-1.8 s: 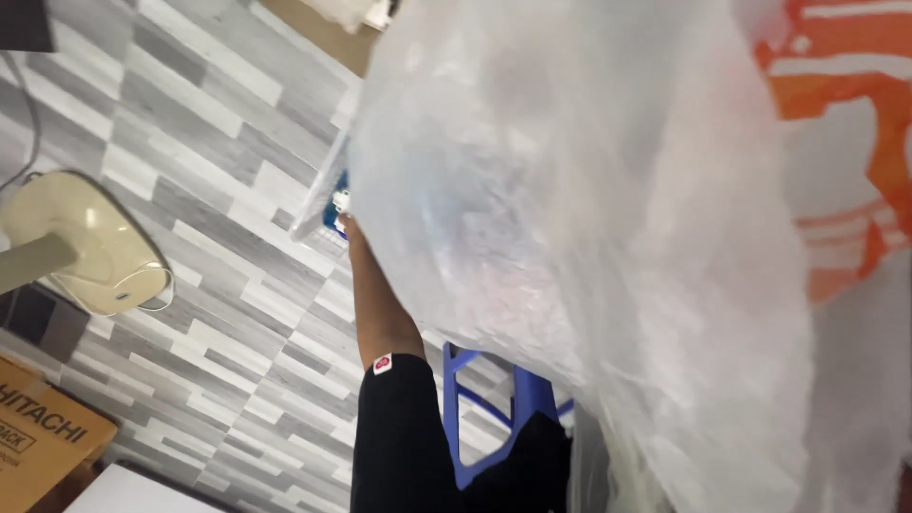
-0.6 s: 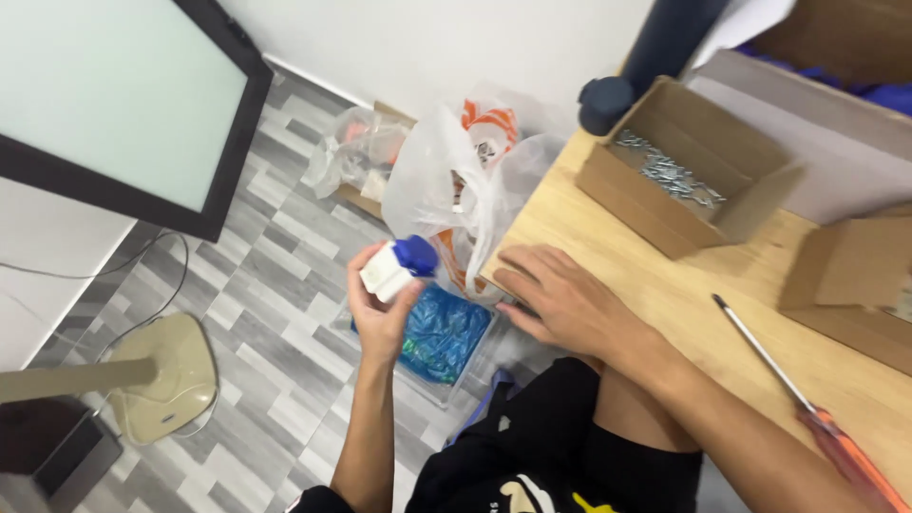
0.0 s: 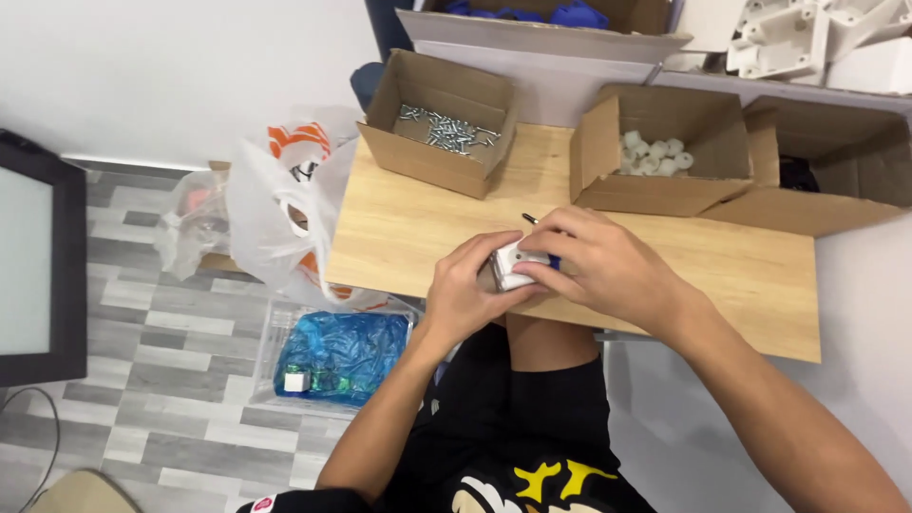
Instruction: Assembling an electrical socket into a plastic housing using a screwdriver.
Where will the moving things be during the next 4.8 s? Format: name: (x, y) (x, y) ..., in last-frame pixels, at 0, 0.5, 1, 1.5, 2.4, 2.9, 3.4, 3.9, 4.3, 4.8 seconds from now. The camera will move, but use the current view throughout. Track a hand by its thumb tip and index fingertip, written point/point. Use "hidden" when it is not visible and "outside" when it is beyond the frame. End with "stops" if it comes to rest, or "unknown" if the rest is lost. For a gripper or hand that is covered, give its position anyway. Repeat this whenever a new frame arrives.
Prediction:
small white plastic cap: hidden hidden hidden hidden (553, 215) (613, 201) (644, 190) hidden hidden hidden
orange-handled screwdriver: (533, 221) (533, 221) (533, 221) (533, 221) (533, 221) (533, 221) (533, 221) (533, 221) (617, 266) (664, 312)
right hand: (524, 264)/(524, 251) (527, 259)/(503, 264) (516, 269)/(507, 274) (517, 273)/(507, 280) (552, 232)/(540, 208) (588, 227)/(625, 195) (621, 207)/(651, 179) (704, 191)/(709, 176) (630, 291)/(649, 264) (680, 333)/(699, 320)

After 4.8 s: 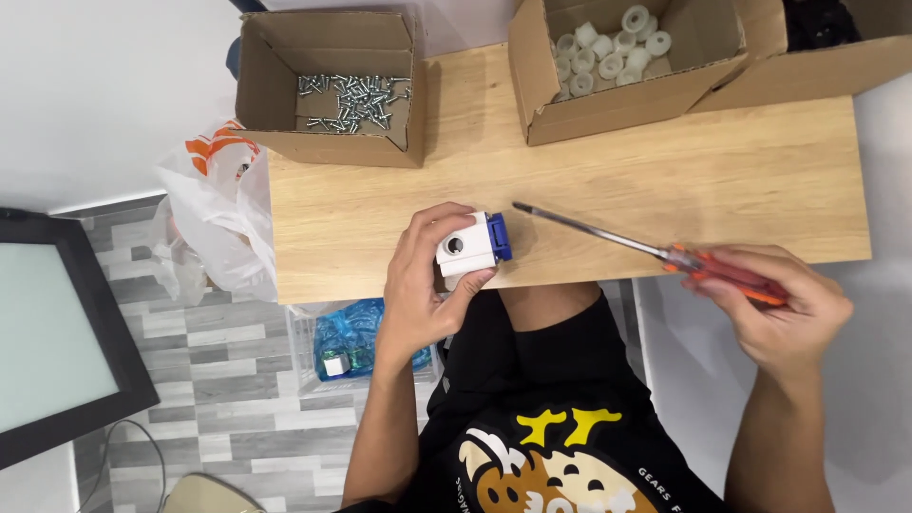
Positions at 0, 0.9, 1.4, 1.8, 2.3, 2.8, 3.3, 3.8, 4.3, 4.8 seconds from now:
orange-handled screwdriver: (670, 256) (651, 286) (646, 293) (647, 288) (646, 286) (644, 282) (649, 275) stops
left hand: (492, 267)/(472, 222) (508, 280)/(467, 233) stops
right hand: (695, 275)/(716, 255) (701, 301)/(701, 276) (692, 312)/(687, 281) (684, 317)/(699, 290) (700, 299)/(701, 276) (709, 286)/(697, 261) (704, 303)/(722, 296) (711, 285)/(706, 272) (721, 279)/(697, 264) (706, 303)/(721, 277)

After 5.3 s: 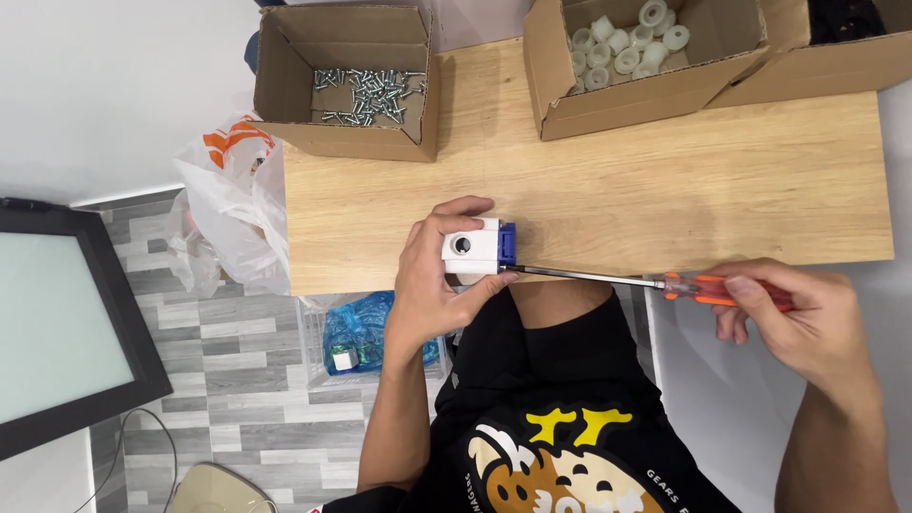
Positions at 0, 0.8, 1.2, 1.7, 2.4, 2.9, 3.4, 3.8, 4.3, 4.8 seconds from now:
orange-handled screwdriver: (663, 285) (665, 283) (672, 278) (668, 288) (663, 295) (668, 292) (673, 289) (666, 291) (668, 289) (700, 281)
small silver screw: (510, 268) (510, 268) (511, 268) (512, 268) (512, 267) (511, 267) (512, 264) (512, 266) (511, 265) (526, 249)
right hand: (733, 281)/(710, 282) (743, 281)/(711, 279) (726, 306)/(735, 273) (748, 284)/(713, 281) (739, 299)/(703, 284) (724, 323)/(736, 282) (732, 323)/(751, 298) (748, 301)/(721, 282) (741, 312)/(725, 280) (754, 319)/(770, 313)

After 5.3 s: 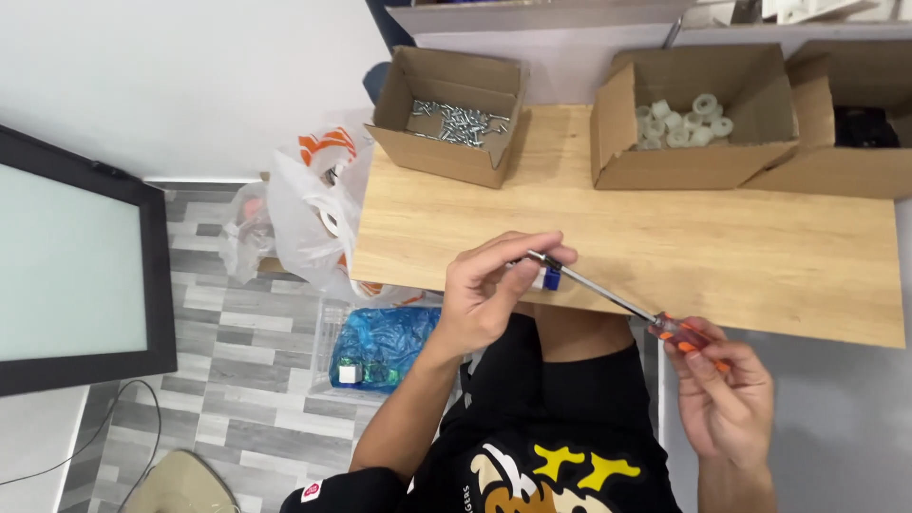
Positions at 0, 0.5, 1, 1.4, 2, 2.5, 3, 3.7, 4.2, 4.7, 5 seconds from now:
white socket housing with blue cover: (539, 275) (539, 275) (531, 264) (529, 254) (527, 257) (522, 259) (524, 256) (518, 264) stops
orange-handled screwdriver: (656, 322) (697, 315) (722, 316) (718, 335) (699, 329) (701, 329) (698, 337) (693, 318) (693, 312) stops
left hand: (536, 266)/(558, 238) (483, 119)/(456, 96) (540, 301)/(553, 232) (534, 242)/(542, 226) (562, 294)/(560, 242) (561, 294)/(557, 246) (562, 286)/(554, 238) (556, 296)/(555, 248) stops
right hand: (694, 364)/(708, 355) (722, 363)/(738, 355) (770, 359)/(771, 343) (808, 361)/(807, 355) (780, 353)/(780, 346) (781, 355)/(785, 348) (778, 368)/(784, 359) (767, 317)/(745, 330) (745, 344)/(755, 317) (746, 333)/(744, 309) (739, 345)/(747, 314)

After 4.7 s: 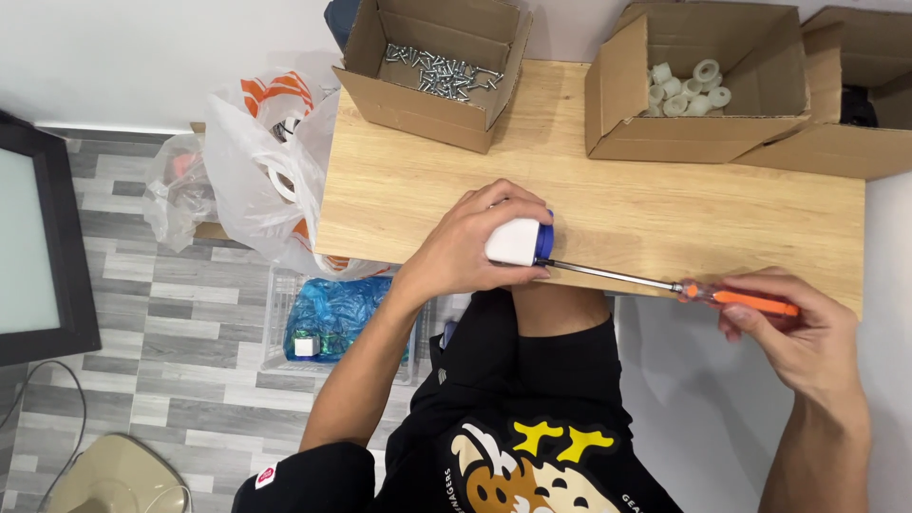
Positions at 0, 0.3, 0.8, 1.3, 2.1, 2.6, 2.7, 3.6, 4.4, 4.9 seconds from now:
right hand: (729, 310)/(728, 287) (722, 321)/(732, 292) (733, 302)/(714, 291) (723, 318)/(730, 286) (717, 320)/(729, 320) (736, 286)/(704, 301) (731, 293)/(711, 301) (741, 294)/(715, 307) (737, 300)/(699, 302) (722, 327)/(730, 301)

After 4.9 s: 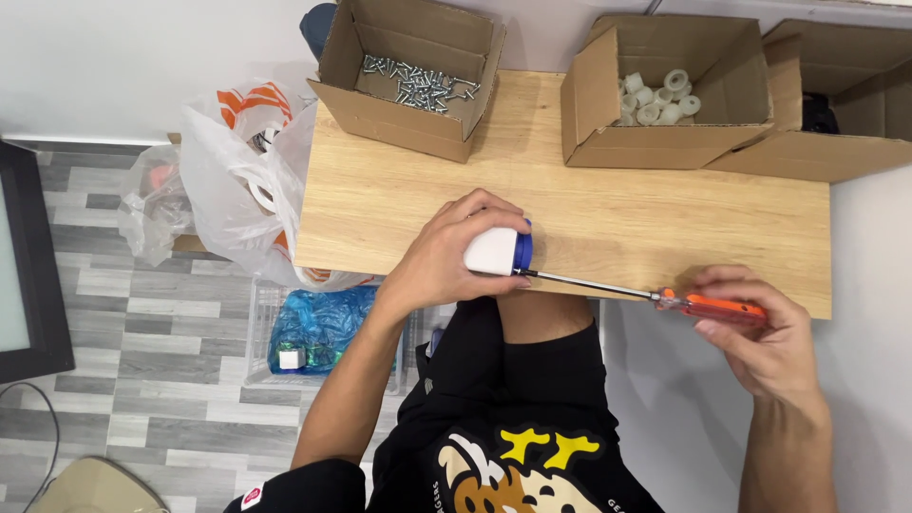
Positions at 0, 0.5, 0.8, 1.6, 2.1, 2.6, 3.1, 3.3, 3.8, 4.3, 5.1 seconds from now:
white socket housing with blue cover: (497, 251) (498, 250) (498, 249) (498, 249) (497, 250) (500, 250) (560, 270) (560, 270) (560, 270) (549, 252) (525, 250)
orange-handled screwdriver: (657, 296) (659, 302) (663, 301) (663, 298) (656, 297) (671, 301) (632, 278) (628, 273) (639, 285) (653, 325) (656, 318)
small silver screw: (520, 271) (520, 270) (523, 270) (522, 270) (522, 271) (532, 268) (512, 193) (521, 184) hidden hidden hidden
left hand: (527, 285)/(528, 233) (528, 283)/(529, 232) (528, 283)/(529, 231) (528, 283)/(528, 231) (529, 283)/(528, 232) (531, 282)/(530, 228) (540, 243)/(569, 184) (550, 202)/(569, 174) (467, 69)/(450, 81) (523, 271)/(527, 216) (527, 263)/(535, 218)
right hand: (700, 329)/(707, 303) (718, 299)/(695, 309) (707, 329)/(718, 313) (713, 317)/(711, 296) (727, 292)/(691, 289) (730, 336)/(744, 330) (672, 321)/(689, 319) (664, 315)/(679, 315) (674, 331)/(686, 336) (720, 355)/(733, 342) (742, 348)/(755, 336)

